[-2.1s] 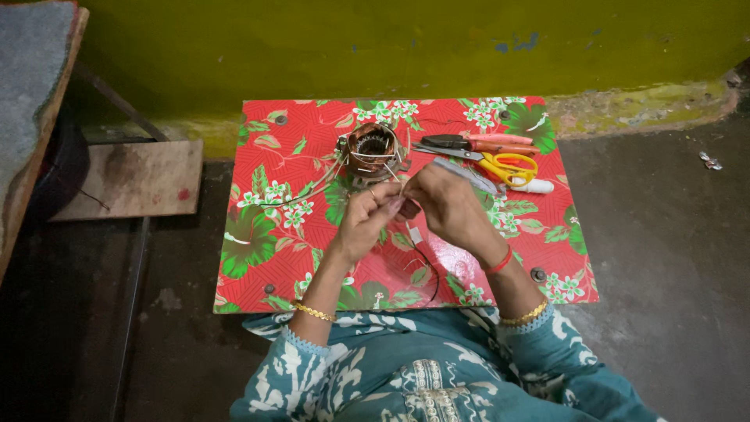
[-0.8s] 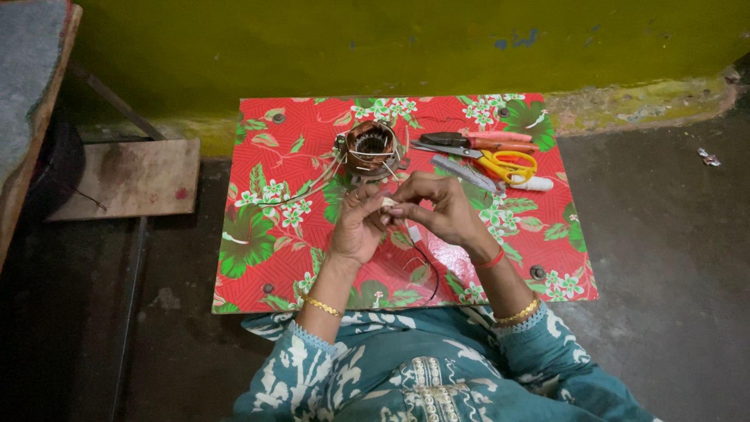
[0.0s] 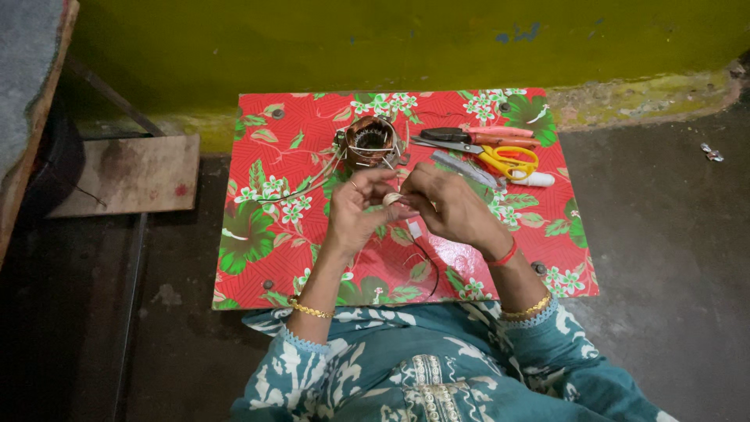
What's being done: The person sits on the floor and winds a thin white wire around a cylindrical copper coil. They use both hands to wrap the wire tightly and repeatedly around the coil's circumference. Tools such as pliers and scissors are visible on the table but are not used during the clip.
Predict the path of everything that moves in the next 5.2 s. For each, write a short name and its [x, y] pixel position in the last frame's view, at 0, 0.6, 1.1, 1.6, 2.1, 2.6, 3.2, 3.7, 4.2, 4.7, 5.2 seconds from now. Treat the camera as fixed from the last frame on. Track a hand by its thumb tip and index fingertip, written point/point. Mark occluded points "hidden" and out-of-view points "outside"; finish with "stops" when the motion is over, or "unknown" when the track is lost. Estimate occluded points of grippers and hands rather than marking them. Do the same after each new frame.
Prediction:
left hand: [401, 210]/[394, 180] [390, 196]/[390, 191] [388, 191]/[388, 187] [390, 192]/[390, 186] [391, 196]/[391, 185] [395, 198]/[394, 188] [396, 194]/[396, 188] [394, 190]/[397, 190] [392, 192]/[398, 196] [394, 192]/[398, 198] [393, 188]/[395, 190]
right hand: [412, 201]/[411, 193] [430, 183]/[424, 179] [411, 187]/[409, 185] [392, 203]/[414, 188] [397, 204]/[399, 179] [405, 200]/[405, 192] [408, 198]/[403, 197] [403, 203]/[412, 184] [404, 203]/[411, 188] [418, 185]/[415, 178] [392, 212]/[404, 202]

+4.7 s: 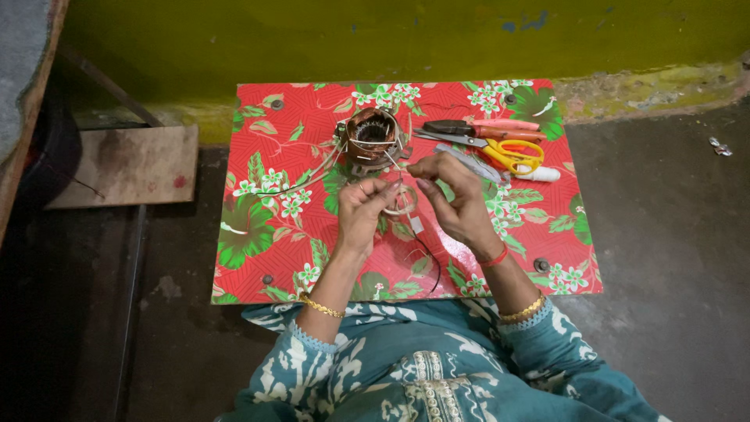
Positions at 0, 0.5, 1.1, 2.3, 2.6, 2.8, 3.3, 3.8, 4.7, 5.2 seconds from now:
left hand: [394, 185]/[397, 192] [392, 182]/[394, 184] [392, 189]/[394, 190] [404, 200]/[402, 184] [402, 199]/[400, 189] [400, 195]/[396, 187] [401, 197]/[396, 180] [400, 197]/[398, 193] [389, 182]/[386, 178] [395, 186]/[392, 173]
right hand: [418, 180]/[415, 173] [391, 206]/[404, 196] [404, 204]/[408, 194] [408, 181]/[407, 182] [409, 181]/[411, 183] [411, 176]/[411, 175] [410, 177]/[410, 178] [412, 185]/[407, 186] [394, 203]/[404, 198] [407, 190]/[404, 190]

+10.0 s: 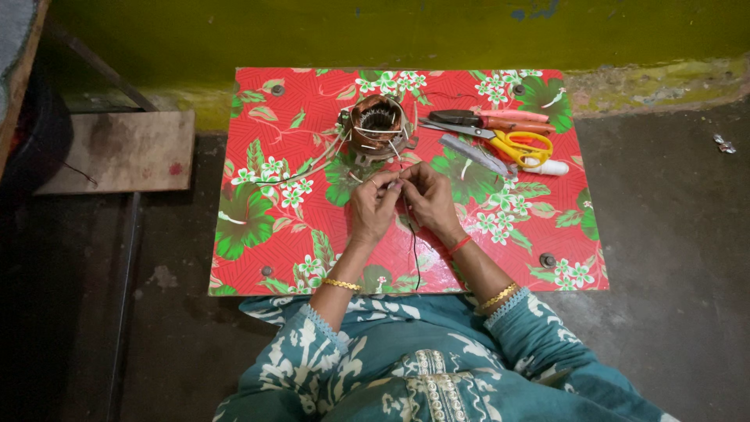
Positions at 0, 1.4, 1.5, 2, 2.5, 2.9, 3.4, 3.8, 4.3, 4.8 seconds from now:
left hand: [397, 186]/[398, 176] [389, 174]/[391, 180] [390, 175]/[393, 178] [399, 183]/[399, 168] [393, 179]/[399, 176] [392, 178]/[397, 175] [395, 180]/[400, 174] [410, 195]/[405, 170] [403, 193]/[403, 176] [399, 184]/[401, 183]

